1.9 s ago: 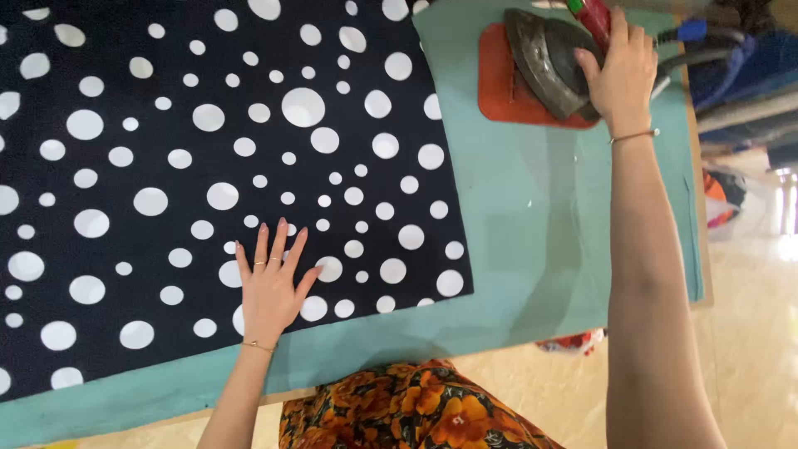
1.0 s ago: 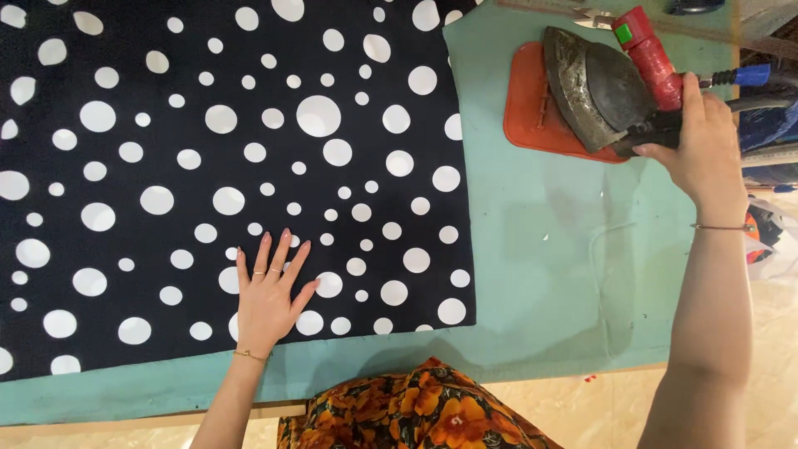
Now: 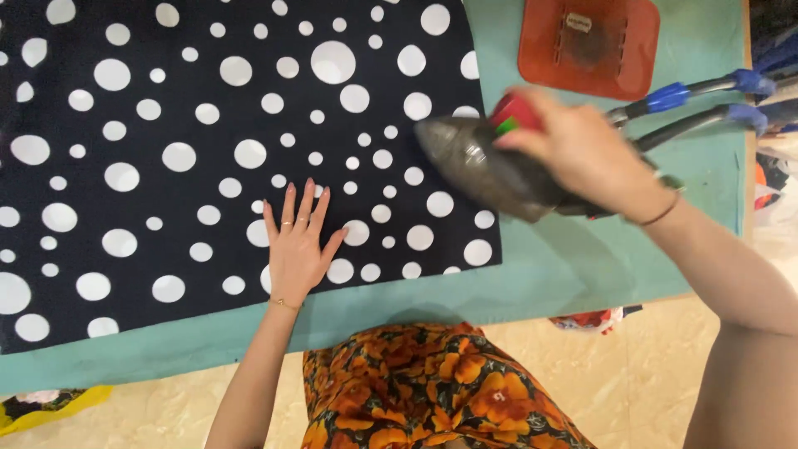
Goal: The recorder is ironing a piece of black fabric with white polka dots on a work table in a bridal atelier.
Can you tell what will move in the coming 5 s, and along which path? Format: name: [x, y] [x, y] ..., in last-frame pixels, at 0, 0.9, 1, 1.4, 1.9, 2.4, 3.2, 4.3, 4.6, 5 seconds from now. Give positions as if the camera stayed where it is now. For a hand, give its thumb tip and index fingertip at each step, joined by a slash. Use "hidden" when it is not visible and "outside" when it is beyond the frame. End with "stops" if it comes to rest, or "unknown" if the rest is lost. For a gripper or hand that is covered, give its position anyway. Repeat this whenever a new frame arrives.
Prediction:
steam iron with red handle: [514, 160] [438, 233] [435, 236] [431, 221] [400, 253] [356, 232] [431, 242] [374, 251] [327, 251] [339, 250]
left hand: [346, 230]/[327, 191] [336, 229]/[311, 197] [327, 234]/[306, 205] [247, 285]/[210, 264] [240, 293]/[196, 275] [161, 308]/[117, 296] [163, 314]/[110, 311] [183, 303]/[135, 296] [183, 302]/[136, 296] [51, 320]/[2, 325]
right hand: [501, 141]/[512, 91] [407, 231]/[434, 207] [405, 237]/[431, 209] [400, 218]/[426, 190] [357, 275]/[389, 222] [316, 251]/[337, 211] [400, 254]/[426, 226] [335, 273]/[361, 240] [282, 265]/[308, 230] [297, 271]/[321, 234]

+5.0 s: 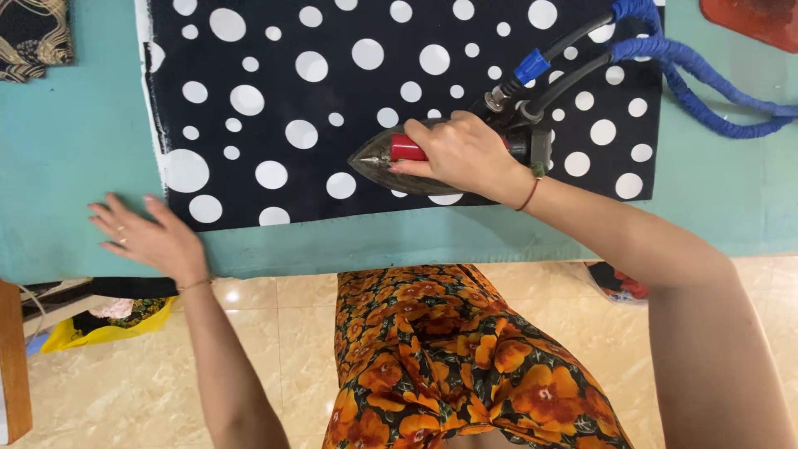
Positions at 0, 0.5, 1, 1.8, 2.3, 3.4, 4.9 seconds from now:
steam iron with red handle: [439, 155] [519, 171] [442, 157] [358, 109] [334, 94] outside [240, 13]
left hand: [149, 197]/[105, 195] [137, 194]/[106, 191] [181, 187]/[123, 188] [138, 105]/[106, 69] outside outside outside
right hand: [394, 171]/[421, 136] [477, 193]/[507, 164] [395, 165]/[421, 131] [312, 80]/[356, 77] [290, 72]/[333, 67] outside outside

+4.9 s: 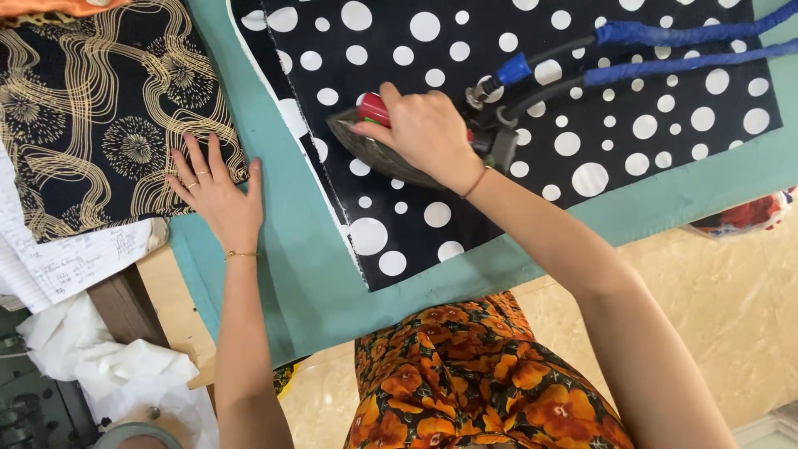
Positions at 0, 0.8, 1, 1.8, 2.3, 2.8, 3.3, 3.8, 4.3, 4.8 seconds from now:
steam iron with red handle: [409, 137] [389, 141] [408, 168] [441, 227] [436, 252] [404, 197] [386, 165] [385, 78] [515, 195] [540, 210]
left hand: [257, 161]/[212, 135] [257, 160]/[214, 133] [256, 159]/[214, 134] [257, 162]/[216, 139] [248, 170]/[207, 147] [240, 165]/[198, 142] [243, 163]/[202, 140] [247, 160]/[209, 136] [253, 158]/[219, 132] [425, 222]/[418, 204]
right hand: [353, 130]/[395, 110] [333, 147]/[364, 113] [359, 178]/[389, 148] [398, 261]/[423, 222] [398, 294]/[420, 258] [349, 222]/[379, 186] [330, 168]/[368, 139] [326, 65]/[358, 37] [471, 220]/[495, 184] [494, 257]/[522, 217]

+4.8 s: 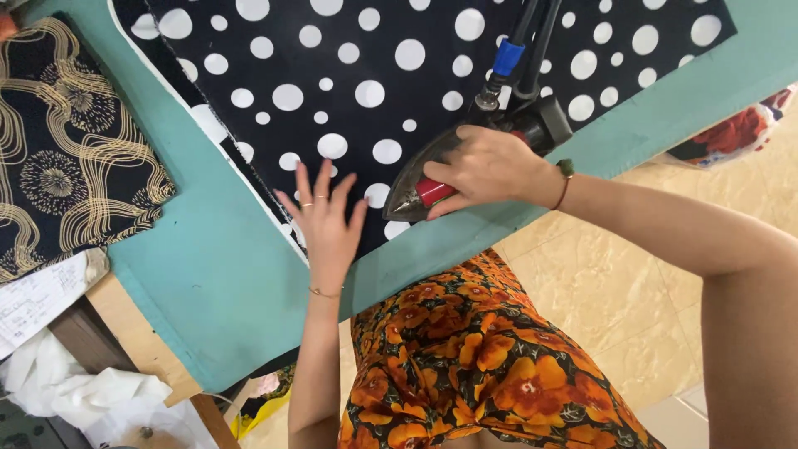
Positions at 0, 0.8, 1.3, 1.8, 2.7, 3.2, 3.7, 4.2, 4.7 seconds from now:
steam iron with red handle: [469, 162] [423, 39] [368, 31] outside [471, 124] [481, 65] [505, 34] [513, 126] [435, 140]
left hand: [363, 196]/[351, 178] [384, 205]/[369, 176] [387, 206]/[379, 177] [382, 203]/[379, 181] [386, 205]/[387, 183] [397, 211]/[396, 187] [399, 213]/[392, 184] [380, 213]/[379, 193] [355, 210]/[353, 199]
right hand: [430, 220]/[453, 173] [357, 34]/[400, 1] [309, 44]/outside outside [432, 159]/[459, 120] [433, 82]/[463, 41] [455, 54]/[486, 8] [466, 161]/[503, 125] [387, 188]/[418, 137]

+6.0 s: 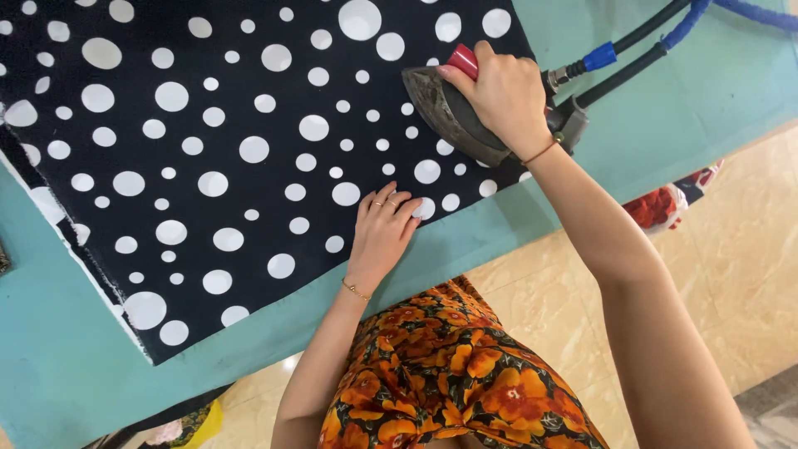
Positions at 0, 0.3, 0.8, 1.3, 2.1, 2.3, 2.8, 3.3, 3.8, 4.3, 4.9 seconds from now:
steam iron with red handle: [484, 107] [475, 58] hidden hidden [535, 140] [534, 138] [507, 153] [484, 159] [449, 166] [371, 84] [322, 76]
left hand: [417, 218]/[417, 202] [417, 214]/[418, 197] [419, 212]/[420, 197] [421, 215]/[423, 201] [425, 228]/[428, 213] [425, 230]/[428, 215] [392, 222]/[394, 211] [358, 215]/[356, 209] [360, 218]/[357, 210] [360, 218]/[356, 210] [351, 212]/[344, 198]
right hand: [439, 71]/[482, 69] [422, 46]/[468, 28] unknown

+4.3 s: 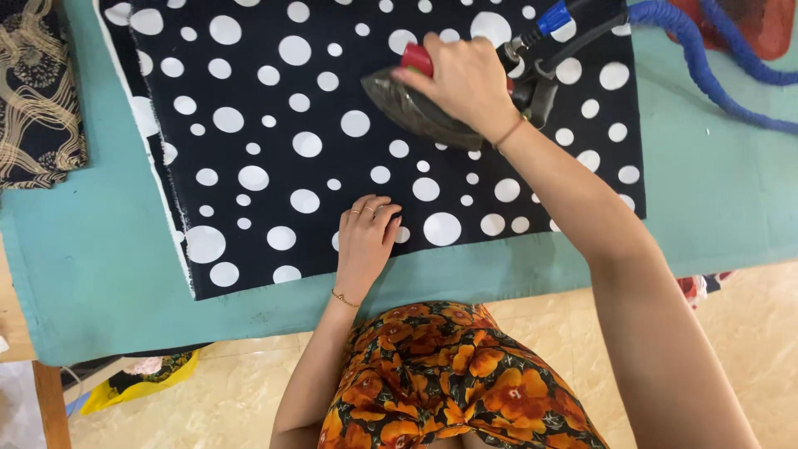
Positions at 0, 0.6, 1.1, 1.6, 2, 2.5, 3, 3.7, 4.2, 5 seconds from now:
steam iron with red handle: [446, 95] [399, 75] [400, 49] [409, 93] [373, 89] [305, 47] [243, 62] [236, 72] [230, 113] [208, 93]
left hand: [398, 218]/[395, 209] [389, 210]/[387, 196] [365, 215]/[357, 198] [312, 228]/[295, 211] [241, 238]/[224, 226] [180, 200]/[173, 196] [179, 206]/[172, 203] [178, 209]/[172, 204] [178, 209]/[171, 205] [172, 269]/[140, 253]
right hand: [393, 77]/[438, 60] [340, 34]/[387, 24] [344, 9]/outside [357, 67]/[402, 57] [318, 60]/[363, 51] [237, 16]/outside [170, 34]/[219, 14] [160, 53]/[211, 28] [154, 106]/[201, 81] [126, 83]/[175, 52]

